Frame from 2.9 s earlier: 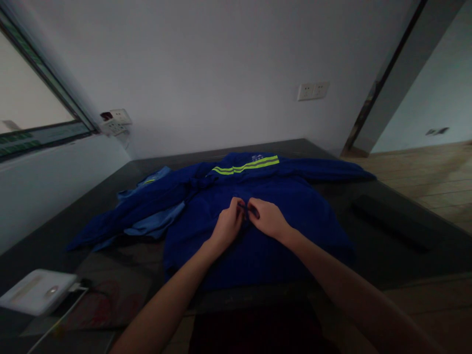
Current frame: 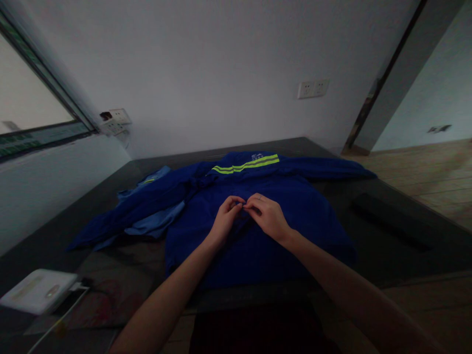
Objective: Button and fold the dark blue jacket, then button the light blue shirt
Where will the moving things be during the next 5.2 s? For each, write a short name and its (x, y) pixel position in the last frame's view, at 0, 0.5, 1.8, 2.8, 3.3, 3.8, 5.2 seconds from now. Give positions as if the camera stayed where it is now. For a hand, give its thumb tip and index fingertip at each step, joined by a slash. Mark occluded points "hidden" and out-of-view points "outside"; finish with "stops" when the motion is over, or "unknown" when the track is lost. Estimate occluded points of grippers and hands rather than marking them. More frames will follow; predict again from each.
right hand: (247, 207)/(244, 211) (247, 205)/(245, 209) (248, 208)/(243, 208) (248, 207)/(247, 207) (248, 203)/(252, 200) stops

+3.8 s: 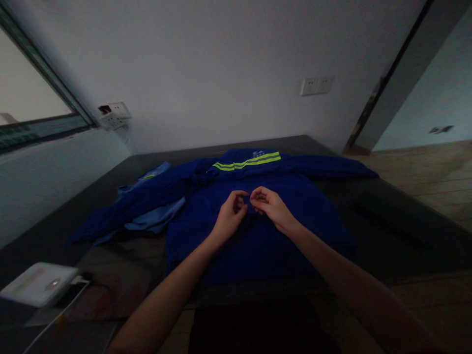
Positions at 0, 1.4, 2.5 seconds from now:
left hand: (247, 206)/(248, 197) (248, 205)/(249, 195) (232, 201)/(236, 197)
right hand: (249, 202)/(252, 199) (249, 200)/(250, 197) (292, 179)/(295, 179)

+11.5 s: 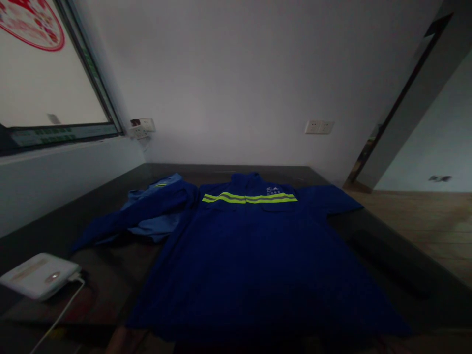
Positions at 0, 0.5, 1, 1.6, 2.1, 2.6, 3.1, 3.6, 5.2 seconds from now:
dark blue jacket with reflective stripes: (249, 241) (250, 246) (250, 253) (250, 250) (250, 255) (250, 257) (247, 256) (248, 257) hidden

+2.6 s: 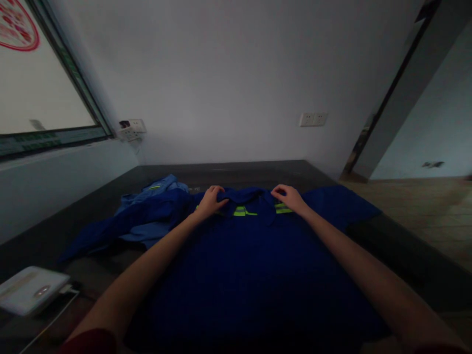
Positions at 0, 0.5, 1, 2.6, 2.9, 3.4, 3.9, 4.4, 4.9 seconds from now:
left hand: (227, 201)/(226, 193) (227, 197)/(228, 199) (226, 192)/(228, 190) unknown
right hand: (271, 194)/(271, 195) (266, 193)/(267, 192) (266, 190)/(267, 190) (267, 185)/(266, 182) (231, 195)/(234, 198) (229, 204)/(235, 197) (248, 192)/(246, 190) (266, 192)/(263, 196) (276, 186)/(271, 185)

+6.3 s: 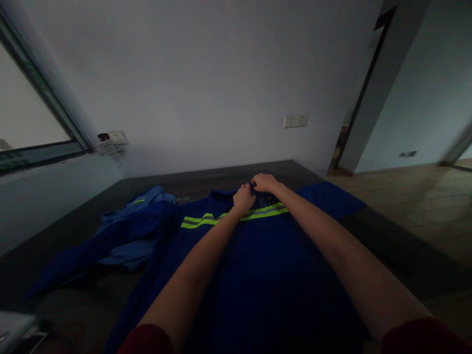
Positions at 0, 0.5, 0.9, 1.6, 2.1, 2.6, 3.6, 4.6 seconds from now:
left hand: (254, 196)/(252, 190) (245, 200)/(244, 198) (248, 192)/(247, 194) (245, 193)/(245, 192) (249, 197)/(251, 196) (226, 190)/(228, 190) (221, 192)/(219, 186) (232, 204)/(226, 197)

